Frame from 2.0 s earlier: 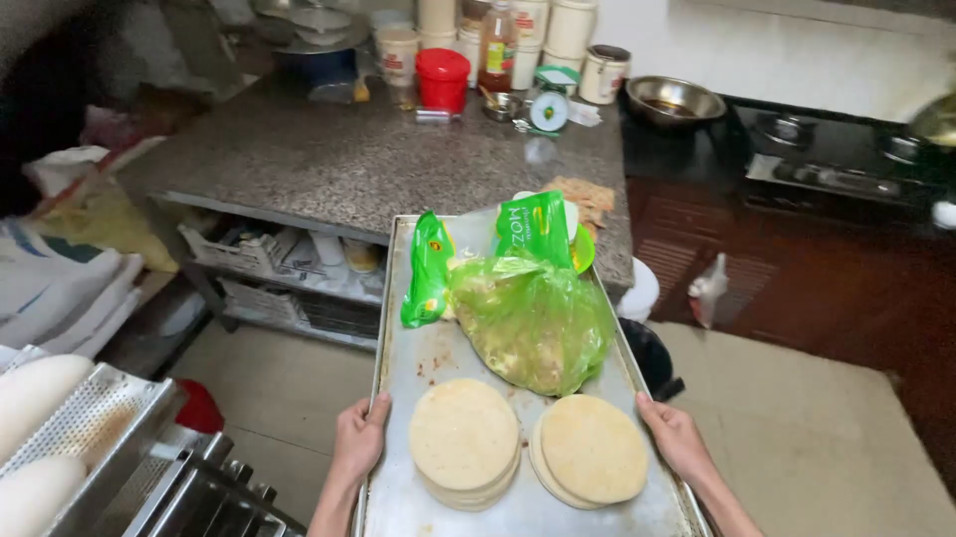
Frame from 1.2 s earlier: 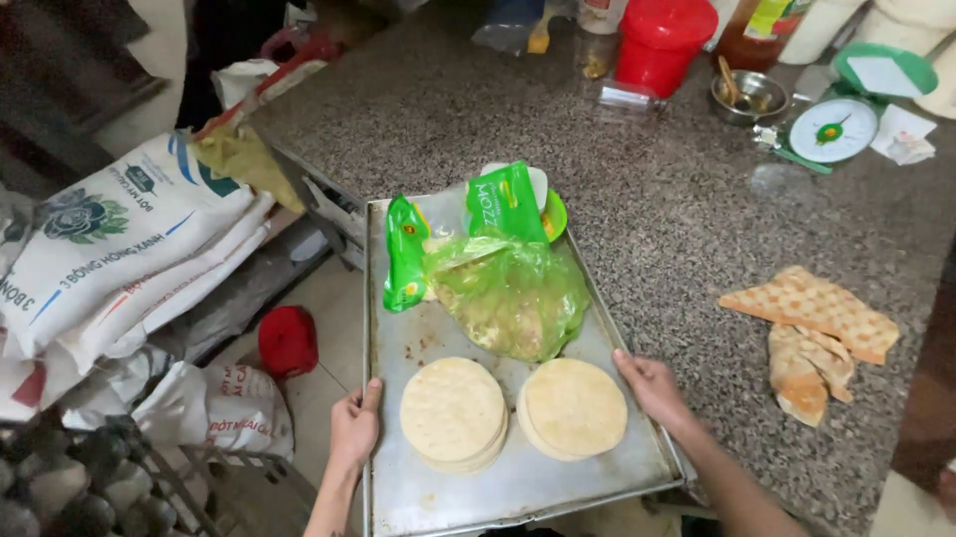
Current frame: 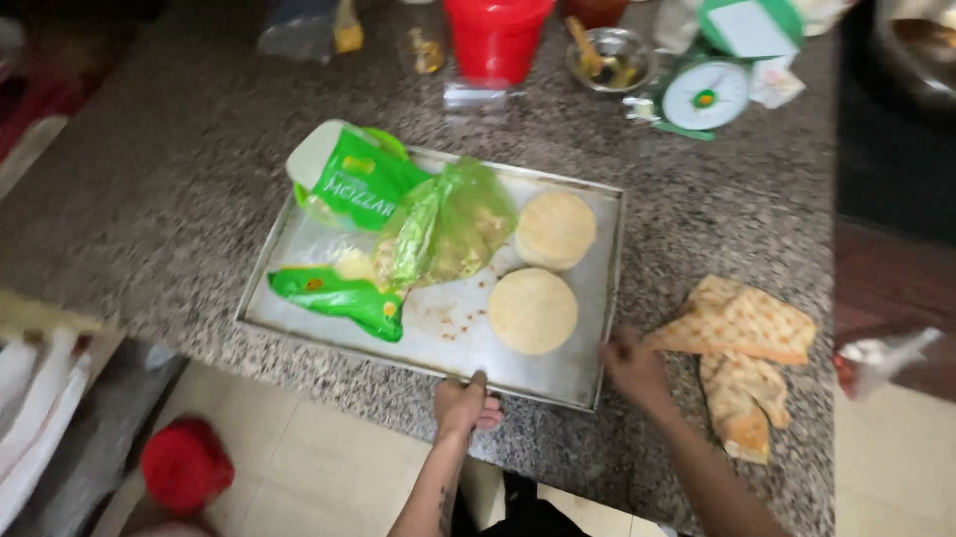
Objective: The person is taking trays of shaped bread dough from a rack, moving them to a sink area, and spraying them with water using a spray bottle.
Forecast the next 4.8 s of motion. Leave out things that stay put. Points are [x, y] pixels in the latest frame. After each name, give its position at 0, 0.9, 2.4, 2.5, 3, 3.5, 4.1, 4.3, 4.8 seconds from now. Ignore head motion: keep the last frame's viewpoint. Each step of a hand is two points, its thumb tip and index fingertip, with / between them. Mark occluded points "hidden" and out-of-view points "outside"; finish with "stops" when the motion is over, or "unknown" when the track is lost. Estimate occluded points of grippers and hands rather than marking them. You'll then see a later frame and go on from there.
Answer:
metal baking tray with flatbreads and green bags: [441, 268] outside stops
wheeled metal tray rack: [485, 351] [40, 470] outside outside outside outside outside outside outside
left hand: [482, 372]/[491, 393] [427, 445]/[437, 460] unknown
right hand: [603, 345]/[608, 337] [700, 341]/[738, 318] outside outside outside outside outside outside outside

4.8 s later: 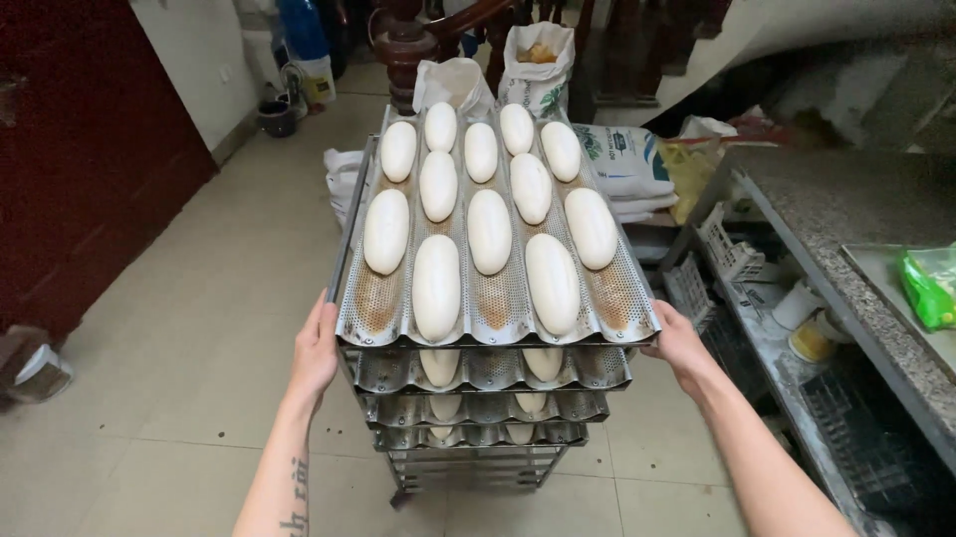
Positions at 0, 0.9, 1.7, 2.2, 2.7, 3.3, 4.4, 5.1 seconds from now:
wheeled metal tray rack: [481, 406] [473, 388] [473, 388] [473, 388] hidden hidden hidden hidden
perforated tray of bread dough: [487, 224] [491, 209] [520, 207] [928, 497] hidden hidden hidden hidden
perforated tray of bread dough: [490, 367] [484, 343] [484, 343] [484, 343] hidden hidden hidden hidden
left hand: [331, 305]/[330, 291] [308, 283]/[315, 295] [367, 266]/[370, 276] [525, 502]/[543, 465] unknown
right hand: [648, 298]/[636, 299] [668, 284]/[647, 314] [700, 277]/[675, 285] outside unknown

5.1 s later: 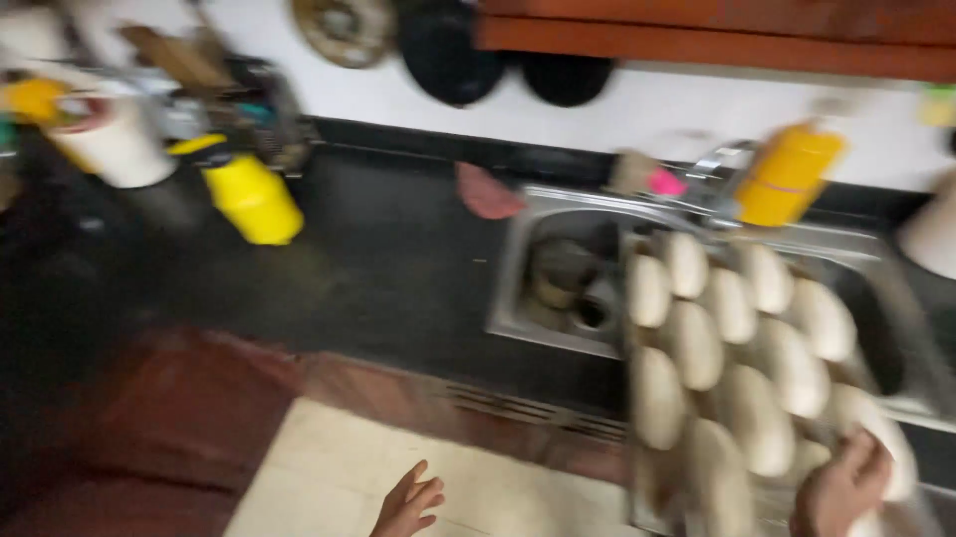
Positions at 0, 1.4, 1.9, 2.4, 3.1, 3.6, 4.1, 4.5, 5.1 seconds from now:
yellow pump spray bottle: [249, 194] [323, 198] [437, 265] [448, 264] [444, 245] [443, 239] [442, 258] [437, 247] [442, 243]
left hand: [434, 472]/[424, 461] [222, 261]/[230, 252] [492, 171]/[485, 173] [493, 182]/[468, 211] [497, 108]/[459, 157] [509, 131]/[475, 156] [491, 180]/[467, 193] [501, 136]/[472, 157] [505, 111]/[468, 144]
right hand: [853, 435]/[843, 434] [340, 161]/[353, 184] [457, 265]/[461, 269] [439, 258]/[451, 275] [437, 252]/[450, 272] [439, 245]/[446, 264] [441, 247]/[454, 269] [439, 250]/[449, 269] [438, 243]/[443, 263]

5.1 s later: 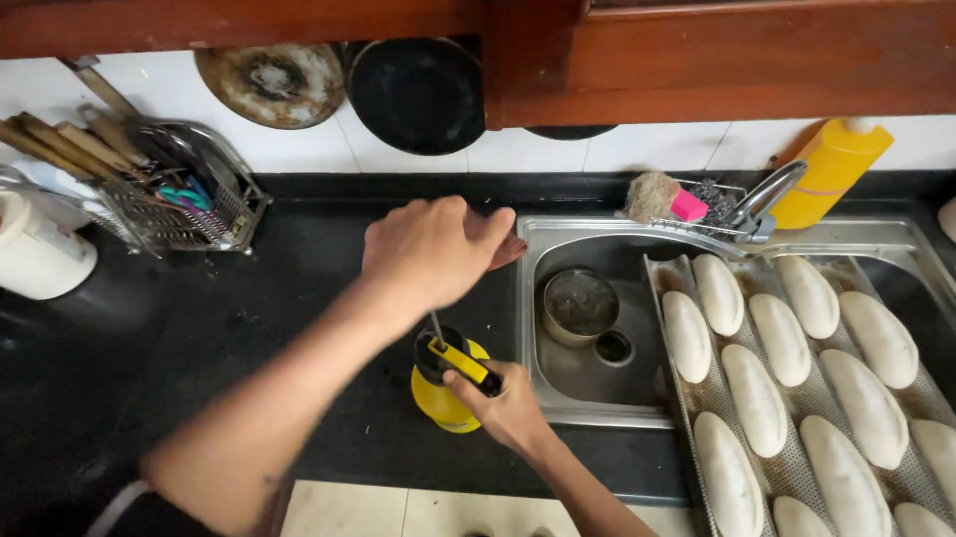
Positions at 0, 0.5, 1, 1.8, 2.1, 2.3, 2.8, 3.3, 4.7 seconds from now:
yellow pump spray bottle: [451, 382] [452, 390] [451, 393] [535, 458] outside outside outside outside outside
left hand: [511, 227]/[464, 260] [517, 251]/[465, 272] [502, 281]/[463, 286] [503, 346]/[517, 356] [602, 393]/[622, 402] [669, 434]/[710, 438] [872, 533]/outside [670, 479]/[685, 463] outside
right hand: [445, 378]/[453, 391] [448, 375]/[454, 390] [444, 382]/[466, 402] [558, 511]/[564, 522] outside outside outside outside outside

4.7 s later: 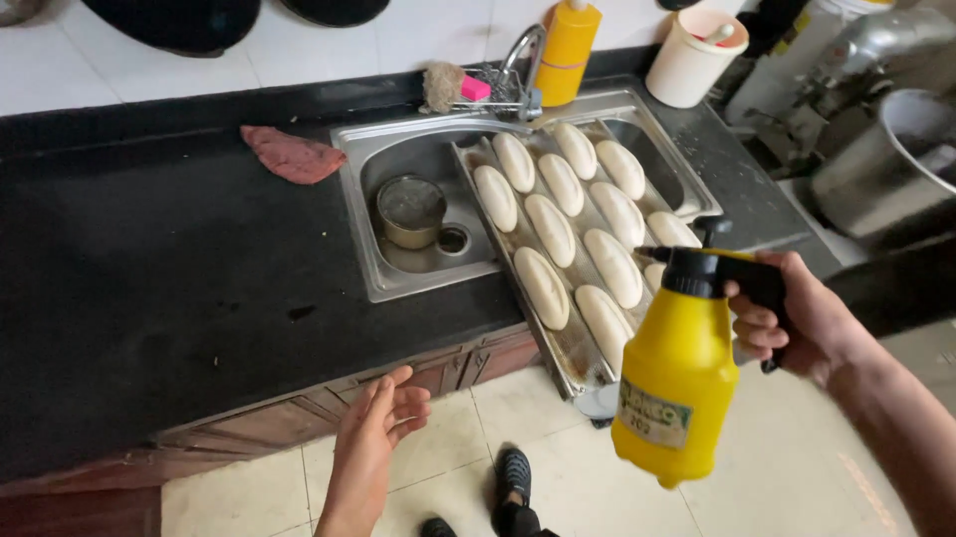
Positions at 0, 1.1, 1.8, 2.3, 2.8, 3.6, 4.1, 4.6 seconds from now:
perforated tray of bread dough: [595, 251] [595, 251] [595, 251] [595, 251] [595, 251] [598, 259] [901, 375] outside
yellow pump spray bottle: [680, 370] [804, 452] [319, 327] [254, 287] [272, 293] [272, 293] [272, 293] hidden
left hand: [386, 380]/[412, 371] [458, 426]/[481, 421] [243, 526]/[273, 499] outside [391, 415]/[400, 405] [506, 333]/[492, 359] unknown
right hand: [758, 258]/[740, 293] [875, 383]/[835, 399] [319, 304]/[316, 322] [218, 283]/[223, 291] [560, 252]/[556, 251] [705, 276]/[676, 290] outside outside

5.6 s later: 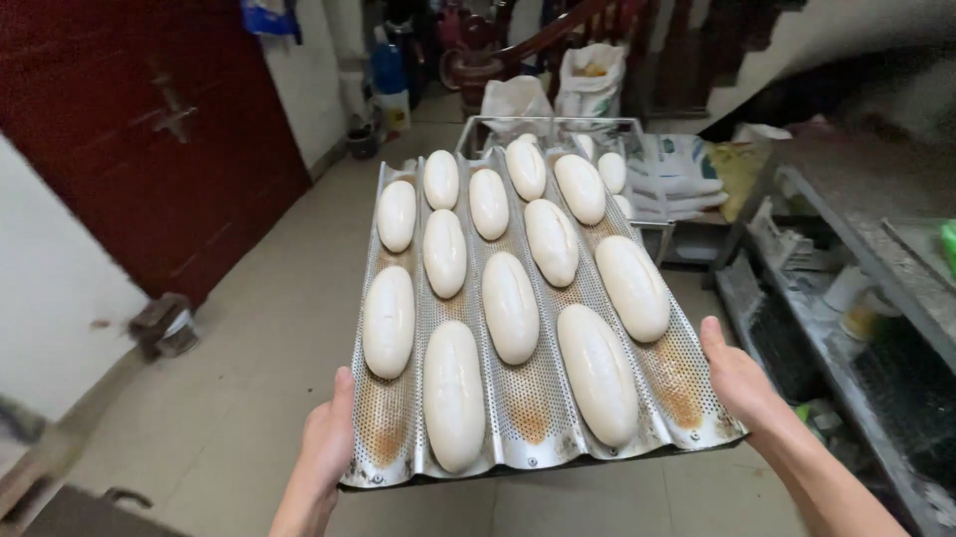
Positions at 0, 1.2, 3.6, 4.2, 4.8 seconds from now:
perforated tray of bread dough: [511, 301] [553, 140] hidden hidden hidden
perforated tray of bread dough: [609, 172] [609, 172] outside hidden hidden
left hand: [343, 369]/[377, 412] [456, 163]/[447, 204] unknown
right hand: [706, 316]/[678, 366] [660, 140]/[656, 201] unknown

